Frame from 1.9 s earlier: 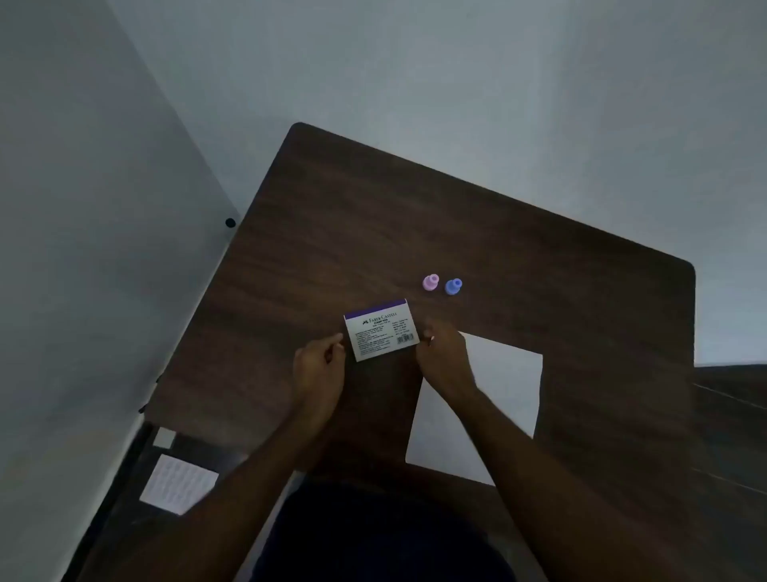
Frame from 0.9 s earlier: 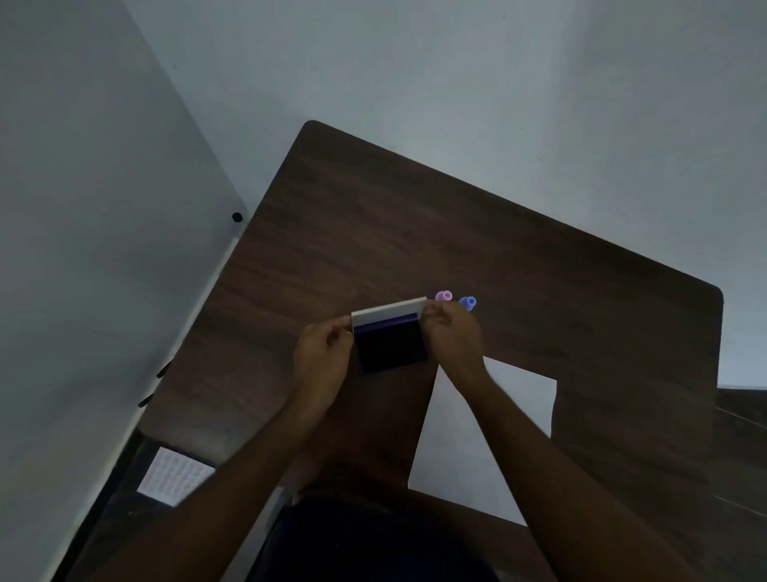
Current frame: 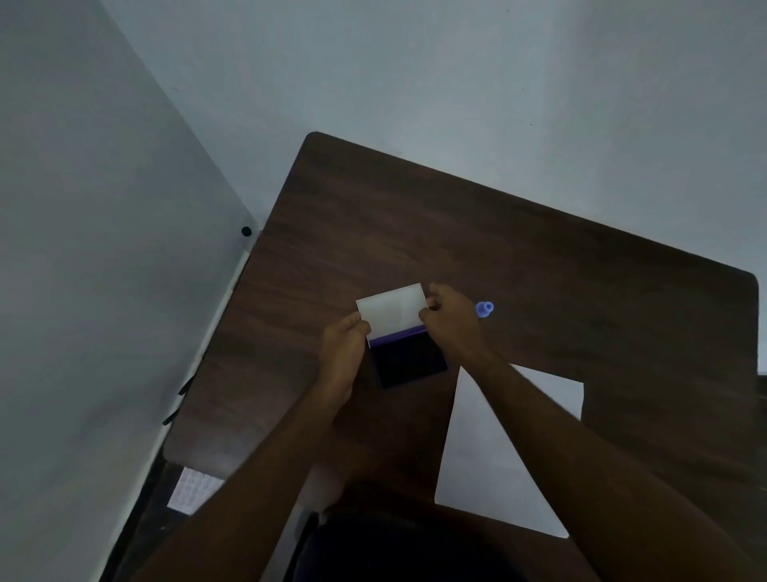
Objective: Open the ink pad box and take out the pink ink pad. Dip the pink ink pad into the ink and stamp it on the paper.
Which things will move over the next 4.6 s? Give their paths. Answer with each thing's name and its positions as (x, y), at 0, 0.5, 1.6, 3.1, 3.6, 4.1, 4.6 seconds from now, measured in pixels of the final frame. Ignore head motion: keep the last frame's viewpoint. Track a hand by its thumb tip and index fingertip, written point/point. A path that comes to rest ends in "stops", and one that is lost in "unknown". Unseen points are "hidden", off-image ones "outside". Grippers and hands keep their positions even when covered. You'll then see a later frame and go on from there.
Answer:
pink stamp: (459, 305) (459, 306) (454, 332) (425, 346) (425, 347) (456, 345) (463, 350)
pink stamp cap: hidden hidden (442, 327) (323, 365) (327, 366) hidden hidden
left hand: (367, 324)/(371, 311) (365, 321)/(372, 312) (451, 336)/(446, 317) (326, 369)/(318, 358) (333, 369)/(322, 360) (424, 359)/(413, 316) (462, 382)/(430, 334)
right hand: (423, 309)/(430, 287) (453, 310)/(460, 295) (468, 334)/(456, 325) (439, 353)/(419, 340) (437, 353)/(416, 338) (463, 353)/(438, 333) (471, 357)/(443, 337)

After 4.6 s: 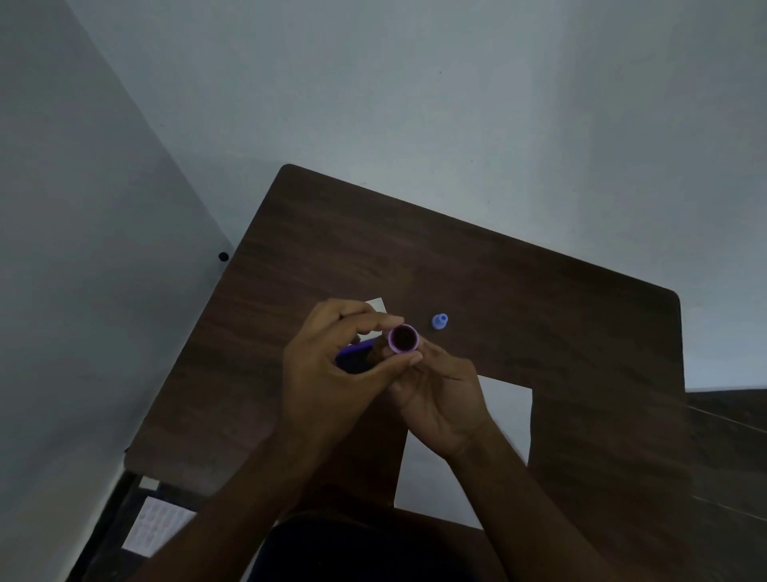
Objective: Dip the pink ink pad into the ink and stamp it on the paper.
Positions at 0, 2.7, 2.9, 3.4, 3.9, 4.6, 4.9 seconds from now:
pink stamp: (403, 340) (364, 363) (363, 364) (362, 365) (365, 362) (430, 347) (448, 351)
left hand: (401, 366)/(374, 326) (359, 386)/(343, 350) (359, 389)/(343, 349) (359, 386)/(339, 350) (362, 389)/(346, 341) (431, 369)/(420, 328) (450, 376)/(432, 338)
right hand: (408, 344)/(385, 328) (359, 386)/(364, 356) (359, 385)/(363, 356) (358, 388)/(362, 357) (371, 371)/(371, 362) (433, 350)/(407, 334) (452, 360)/(420, 335)

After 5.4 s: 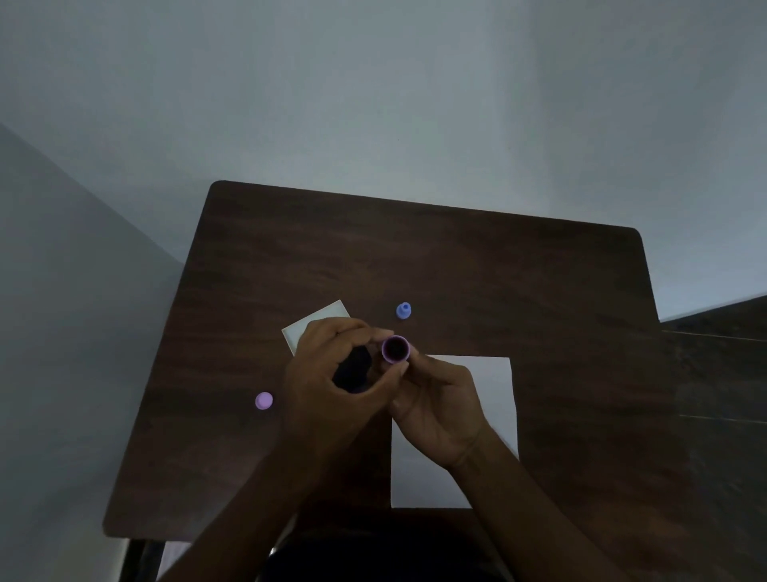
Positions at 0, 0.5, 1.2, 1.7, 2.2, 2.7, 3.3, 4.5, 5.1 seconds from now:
pink stamp: (395, 349) (438, 367) (414, 362) (406, 362) (407, 364) (404, 363) hidden hidden (442, 371)
left hand: (402, 377)/(370, 337) (438, 382)/(434, 358) (405, 401)/(386, 376) (405, 404)/(392, 377) (400, 414)/(388, 384) (399, 410)/(390, 385) (394, 406)/(386, 387) (393, 404)/(388, 388) (407, 399)/(398, 368)
right hand: (399, 353)/(373, 340) (449, 367)/(431, 365) (406, 363)/(417, 367) (395, 361)/(408, 364) (397, 361)/(410, 364) (394, 362)/(403, 364) (388, 379)/(393, 368) (391, 385)/(398, 365) (439, 365)/(435, 373)

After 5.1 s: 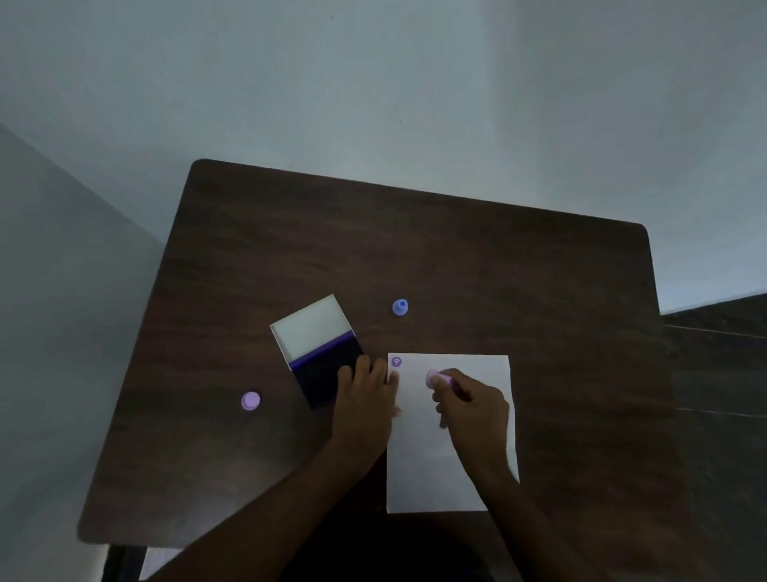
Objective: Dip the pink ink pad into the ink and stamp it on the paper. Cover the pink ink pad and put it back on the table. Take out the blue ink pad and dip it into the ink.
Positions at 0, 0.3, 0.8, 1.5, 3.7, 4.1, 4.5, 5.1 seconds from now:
pink stamp: (436, 379) (436, 381) (363, 405) (283, 425) (252, 418) (346, 371) (411, 331) (412, 318)
pink stamp cap: (251, 401) (251, 401) (251, 401) (244, 406) (247, 417) (340, 371) hidden hidden
left hand: (398, 403)/(390, 370) (407, 401)/(392, 372) (288, 420)/(283, 414) (250, 417)/(236, 395) (246, 432)/(235, 410) (330, 387)/(328, 360) (373, 338)/(370, 319) (374, 325)/(371, 311)
right hand: (433, 373)/(429, 381) (436, 378)/(433, 380) (367, 408)/(361, 404) (298, 429)/(282, 426) (265, 411)/(262, 411) (349, 368)/(357, 360) (408, 326)/(413, 330) (407, 312)/(417, 298)

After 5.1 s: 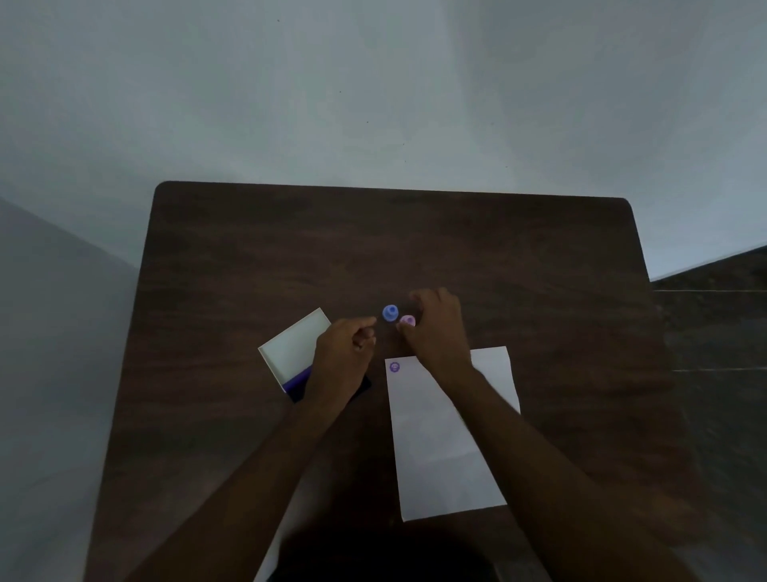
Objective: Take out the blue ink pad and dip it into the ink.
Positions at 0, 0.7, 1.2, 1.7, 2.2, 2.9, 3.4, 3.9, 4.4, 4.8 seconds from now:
blue stamp: (391, 313) (389, 308) (386, 357) (379, 388) (368, 407) (351, 408) (302, 431) (269, 452) (277, 454) (293, 440)
blue stamp cap: hidden hidden (376, 357) (371, 390) (357, 412) (325, 418) (234, 456) (245, 448) hidden hidden
left hand: (370, 334)/(366, 319) (363, 334)/(354, 307) (371, 373)/(365, 341) (368, 402)/(363, 372) (357, 424)/(347, 392) (327, 437)/(318, 404) (242, 467)/(225, 446) (249, 457)/(241, 441) (228, 447)/(226, 434) (272, 520)/(259, 425)
right hand: (402, 316)/(411, 300) (387, 307)/(389, 303) (396, 361)/(388, 350) (386, 391)/(375, 385) (375, 413)/(364, 403) (363, 414)/(346, 403) (305, 436)/(290, 431) (272, 455)/(254, 455) (278, 461)/(252, 458) (295, 450)/(258, 435)

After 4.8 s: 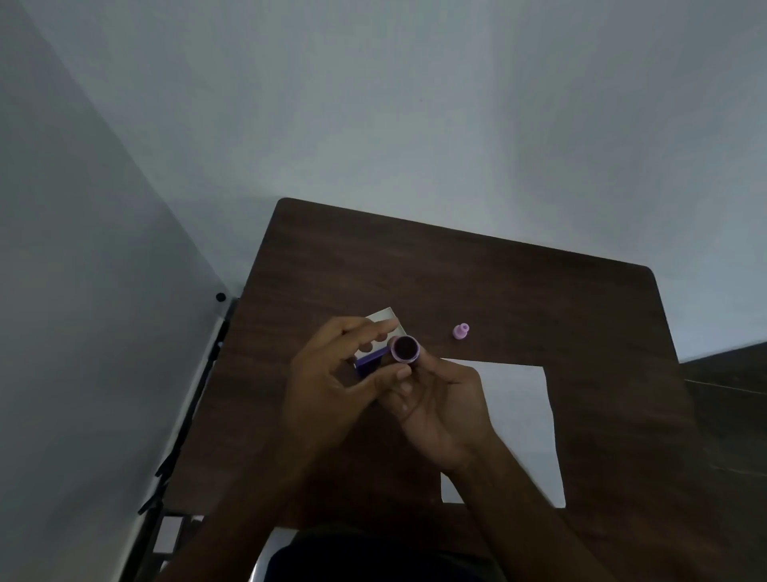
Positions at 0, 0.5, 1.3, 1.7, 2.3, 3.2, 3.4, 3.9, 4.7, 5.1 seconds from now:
blue stamp: (405, 349) (417, 345) (417, 342) (396, 367) (372, 378) hidden hidden hidden (415, 364) (461, 338)
left hand: (408, 371)/(390, 328) (402, 374)/(383, 323) (418, 369)/(397, 328) (383, 404)/(354, 359) (377, 403)/(350, 360) (377, 399)/(354, 357) (376, 400)/(353, 358) (374, 401)/(352, 358) (398, 401)/(357, 353) (471, 364)/(444, 323)
right hand: (411, 350)/(383, 340) (433, 350)/(397, 336) (420, 344)/(398, 332) (394, 372)/(397, 372) (376, 400)/(372, 377) (372, 403)/(368, 378) (372, 403)/(368, 377) (369, 403)/(364, 376) (418, 365)/(409, 364) (468, 342)/(447, 333)

